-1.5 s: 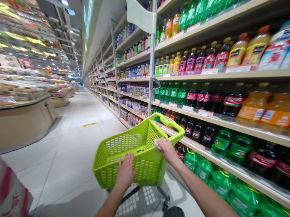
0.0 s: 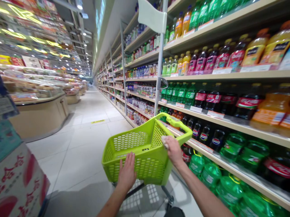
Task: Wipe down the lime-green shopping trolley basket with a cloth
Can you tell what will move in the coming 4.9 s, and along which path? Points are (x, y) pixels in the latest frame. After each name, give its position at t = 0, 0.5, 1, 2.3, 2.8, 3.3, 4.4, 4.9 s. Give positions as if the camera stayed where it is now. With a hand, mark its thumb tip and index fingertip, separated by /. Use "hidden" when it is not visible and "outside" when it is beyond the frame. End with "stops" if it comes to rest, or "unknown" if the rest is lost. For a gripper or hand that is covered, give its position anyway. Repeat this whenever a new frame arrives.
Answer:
small white cloth: (165, 142) (180, 149) (174, 148) (137, 162) (112, 165) (126, 165) (151, 146) (157, 142)
right hand: (168, 145)/(164, 141) (183, 154)/(180, 147) (176, 154)/(173, 148) (143, 169)/(137, 163) (116, 170)/(112, 166) (131, 169)/(126, 167) (154, 147)/(152, 147) (160, 145)/(156, 143)

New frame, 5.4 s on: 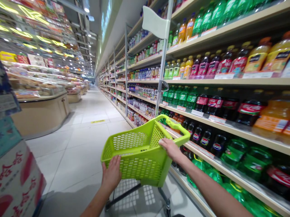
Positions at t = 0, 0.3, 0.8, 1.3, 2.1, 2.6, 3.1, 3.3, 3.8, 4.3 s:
lime-green shopping trolley: (140, 154) (139, 155) (143, 155) (141, 149) (144, 151) (139, 151) (145, 145) (146, 144) (147, 144) (149, 151)
small white cloth: (161, 143) (176, 136) (174, 141) (150, 149) (136, 165) (126, 172) (136, 162) (139, 167) (136, 168) (142, 182)
left hand: (115, 171)/(120, 157) (113, 171)/(118, 156) (107, 181)/(111, 163) (113, 182)/(114, 162) (121, 188)/(117, 168) (124, 183)/(122, 168) (136, 169)/(137, 161) (130, 179)/(136, 168) (130, 172)/(138, 166) (133, 182)/(141, 178)
right hand: (165, 144)/(161, 143) (180, 138)/(174, 135) (167, 144)/(161, 140) (143, 152)/(137, 147) (130, 170)/(124, 166) (128, 174)/(124, 168) (138, 161)/(136, 155) (141, 164)/(142, 155) (145, 160)/(152, 153) (153, 173)/(159, 158)

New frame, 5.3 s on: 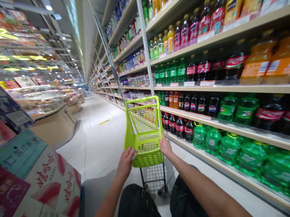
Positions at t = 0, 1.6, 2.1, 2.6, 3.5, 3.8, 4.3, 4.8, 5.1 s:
small white cloth: (134, 155) hidden (147, 149) (144, 148) (137, 147) (139, 150) (140, 168) (142, 164) (147, 149)

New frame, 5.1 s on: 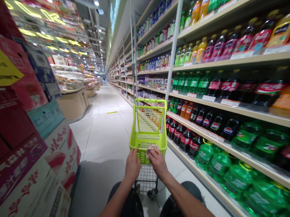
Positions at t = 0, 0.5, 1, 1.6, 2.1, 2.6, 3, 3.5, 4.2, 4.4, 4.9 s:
lime-green shopping trolley: (149, 133) (150, 131) (151, 131) (152, 131) (151, 130) (152, 131) (153, 132) (152, 134) (160, 138) (164, 137) (166, 137)
small white cloth: (152, 149) (158, 156) (164, 158) (163, 157) (148, 147) (148, 148) (154, 149) (145, 148) (174, 149) (186, 150) (151, 128)
left hand: (136, 158)/(136, 150) (138, 159)/(143, 146) (140, 160)/(145, 146) (142, 159)/(149, 147) (137, 154)/(142, 145) (138, 157)/(144, 146) (141, 158)/(146, 147) (145, 172)/(152, 157) (141, 139)/(146, 130) (138, 128)/(142, 120) (138, 132)/(143, 125)
right hand: (149, 158)/(145, 153) (159, 161)/(154, 158) (165, 159)/(160, 158) (168, 159)/(163, 156) (154, 151)/(148, 146) (154, 151)/(149, 146) (160, 152)/(156, 146) (147, 147)/(141, 145) (177, 152)/(172, 150) (188, 151)/(184, 149) (154, 129)/(150, 125)

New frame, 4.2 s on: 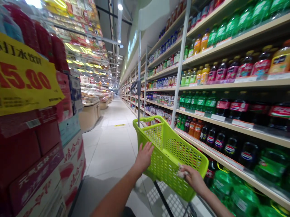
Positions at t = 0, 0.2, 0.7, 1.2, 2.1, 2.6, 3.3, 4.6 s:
lime-green shopping trolley: (168, 157) (171, 157) (173, 156) (168, 162) (169, 162) (169, 162) (171, 161) (172, 162)
small white cloth: (182, 172) (197, 174) (158, 145) (178, 159) (176, 160) (175, 159) (180, 159) (140, 159)
left hand: (148, 156)/(153, 147) (145, 144)/(150, 136) (145, 149)/(150, 141) (142, 152)/(148, 146) (145, 157)/(152, 147) (145, 158)/(151, 147) (134, 151)/(136, 138) (132, 153)/(137, 138)
right hand: (186, 175)/(181, 173) (199, 176)/(194, 174) (161, 147)/(157, 142) (178, 161)/(174, 155) (179, 165)/(174, 156) (180, 165)/(174, 156) (181, 163)/(177, 156) (141, 162)/(138, 156)

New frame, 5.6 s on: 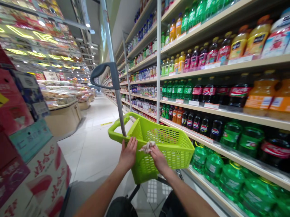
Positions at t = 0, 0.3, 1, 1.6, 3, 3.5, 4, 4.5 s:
lime-green shopping trolley: (154, 148) (153, 147) (154, 145) (151, 143) (147, 142) (144, 141) (148, 139) (149, 139)
small white cloth: (148, 147) (155, 148) (162, 159) (172, 152) hidden hidden (182, 157) (184, 149)
left hand: (132, 152)/(138, 141) (136, 152)/(141, 141) (166, 170)/(168, 163) (154, 163)/(158, 153) (141, 151)/(144, 141) (141, 146)/(141, 139) (137, 146)/(139, 138) (136, 146)/(139, 137)
right hand: (151, 156)/(147, 152) (162, 157)/(156, 152) (162, 162)/(160, 152) (180, 160)/(174, 154) unknown

